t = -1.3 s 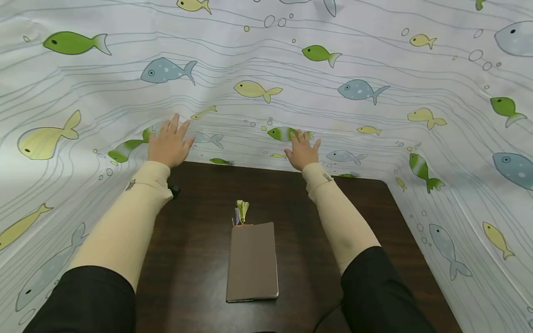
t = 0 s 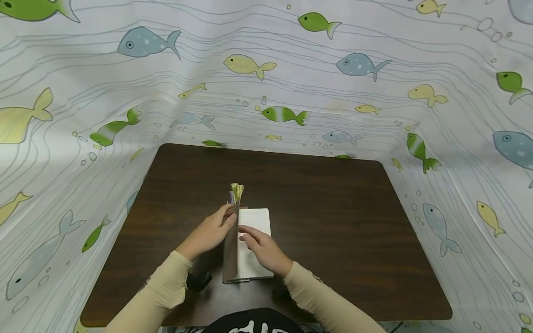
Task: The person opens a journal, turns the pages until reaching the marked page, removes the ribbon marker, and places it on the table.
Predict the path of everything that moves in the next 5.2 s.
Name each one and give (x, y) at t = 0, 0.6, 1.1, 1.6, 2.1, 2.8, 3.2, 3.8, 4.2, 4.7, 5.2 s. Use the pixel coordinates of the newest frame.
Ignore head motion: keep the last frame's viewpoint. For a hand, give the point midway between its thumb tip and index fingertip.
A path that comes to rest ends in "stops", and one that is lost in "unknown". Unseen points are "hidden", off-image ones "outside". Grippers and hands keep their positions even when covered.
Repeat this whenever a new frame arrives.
brown journal with white pages: (246, 244) (227, 242) stops
left hand: (229, 211) (198, 228) (193, 236) (192, 237) (189, 231) (195, 240) (194, 240) (193, 241) (193, 241) (191, 240) (182, 231)
right hand: (236, 232) (245, 253) (260, 259) (256, 247) (216, 266) (229, 262) (255, 259) (249, 248) (245, 244) (214, 265) (208, 275)

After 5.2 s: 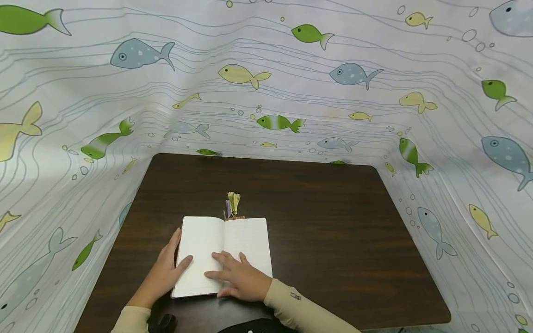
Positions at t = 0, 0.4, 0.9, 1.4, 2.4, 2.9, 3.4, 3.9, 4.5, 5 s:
left hand: (178, 243) (186, 251) (186, 251) (187, 251) (174, 244) (188, 254) (188, 255) unknown
right hand: (206, 288) (222, 275) (258, 265) (254, 255) (205, 285) (215, 277) (254, 265) (254, 260) (242, 247) (207, 288)

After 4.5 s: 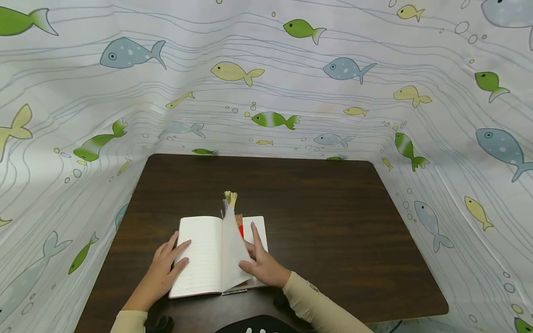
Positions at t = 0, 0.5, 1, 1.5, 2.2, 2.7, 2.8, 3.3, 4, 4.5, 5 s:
red bookmark with purple tassel: (241, 230) (241, 230) (227, 250) (227, 250) (310, 225) (367, 219) stops
right hand: (238, 245) (205, 288) (234, 251) (225, 252) (309, 223) (368, 219) (369, 219) (333, 216) (255, 264) (250, 249) (209, 275)

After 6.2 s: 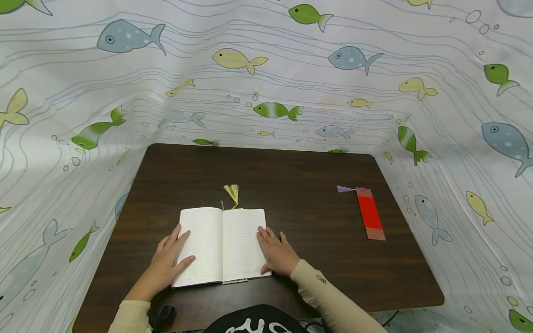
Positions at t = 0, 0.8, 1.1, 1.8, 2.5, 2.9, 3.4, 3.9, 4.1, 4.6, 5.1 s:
right hand: (254, 255) (249, 243) (231, 248) (218, 273) (256, 253) (255, 252) (253, 246) (243, 240) (233, 245) (209, 272) (216, 269)

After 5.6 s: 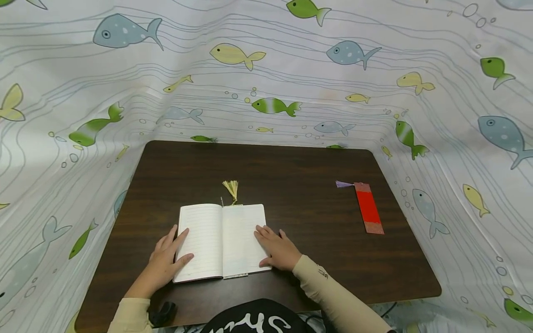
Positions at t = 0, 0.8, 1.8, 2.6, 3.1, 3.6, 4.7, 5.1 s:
cream bookmark with yellow tassel: hidden hidden (234, 236) (231, 240) (220, 240) (252, 223) (313, 213) (335, 210)
right hand: (251, 251) (253, 241) (209, 279) (229, 238) (218, 238) (248, 221) unknown

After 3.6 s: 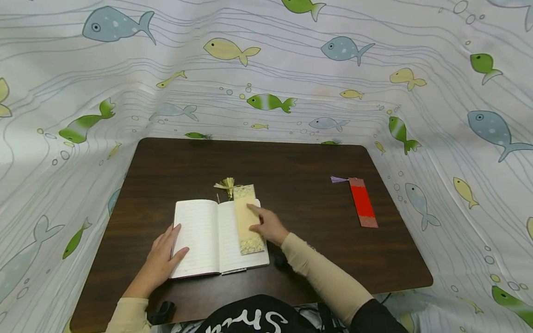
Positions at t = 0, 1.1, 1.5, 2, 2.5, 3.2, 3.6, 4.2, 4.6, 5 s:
cream bookmark with yellow tassel: (248, 219) (309, 209) (330, 205) stops

